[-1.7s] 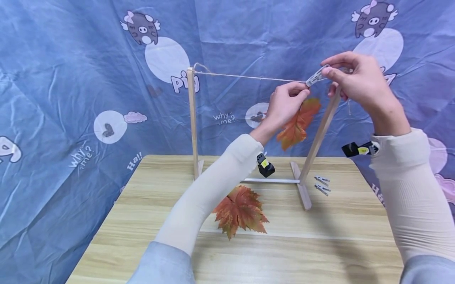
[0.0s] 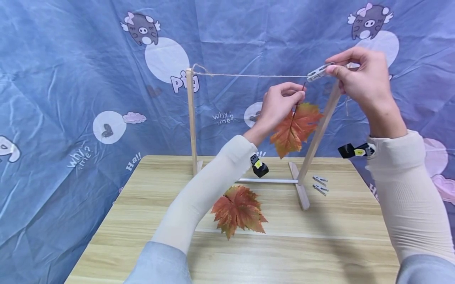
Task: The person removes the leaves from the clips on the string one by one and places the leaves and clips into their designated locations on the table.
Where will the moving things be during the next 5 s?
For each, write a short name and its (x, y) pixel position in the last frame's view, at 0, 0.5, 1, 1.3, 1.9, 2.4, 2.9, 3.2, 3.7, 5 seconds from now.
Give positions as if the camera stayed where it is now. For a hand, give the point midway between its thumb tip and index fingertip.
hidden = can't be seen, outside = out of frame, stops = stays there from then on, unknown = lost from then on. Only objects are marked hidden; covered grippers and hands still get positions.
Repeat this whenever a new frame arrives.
orange maple leaf: (293, 129) (289, 130) (283, 133) (278, 135) (267, 139) (258, 145) (249, 153) (244, 158) (239, 167) (233, 186)
pale gray clothespin: (318, 73) (323, 70) (326, 73) (325, 76) (323, 93) (316, 109) (313, 121) (310, 129) (308, 141) (314, 165)
left hand: (312, 90) (306, 91) (299, 93) (292, 96) (277, 100) (264, 107) (252, 117) (244, 122) (236, 134) (218, 163)
right hand: (334, 62) (339, 59) (342, 65) (340, 70) (338, 88) (329, 106) (324, 120) (321, 129) (317, 139) (321, 168)

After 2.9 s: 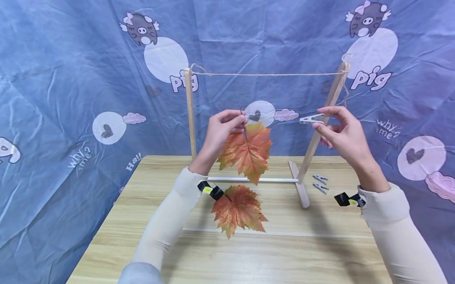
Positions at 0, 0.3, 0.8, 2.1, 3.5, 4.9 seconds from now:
orange maple leaf: (248, 151) (243, 156) (238, 166) (233, 185) (232, 202) (238, 205)
pale gray clothespin: (311, 119) (309, 127) (307, 139) (313, 164) (316, 188) (314, 194)
left hand: (250, 115) (243, 121) (234, 132) (217, 162) (214, 189) (217, 197)
right hand: (322, 118) (319, 126) (316, 137) (320, 166) (324, 194) (322, 198)

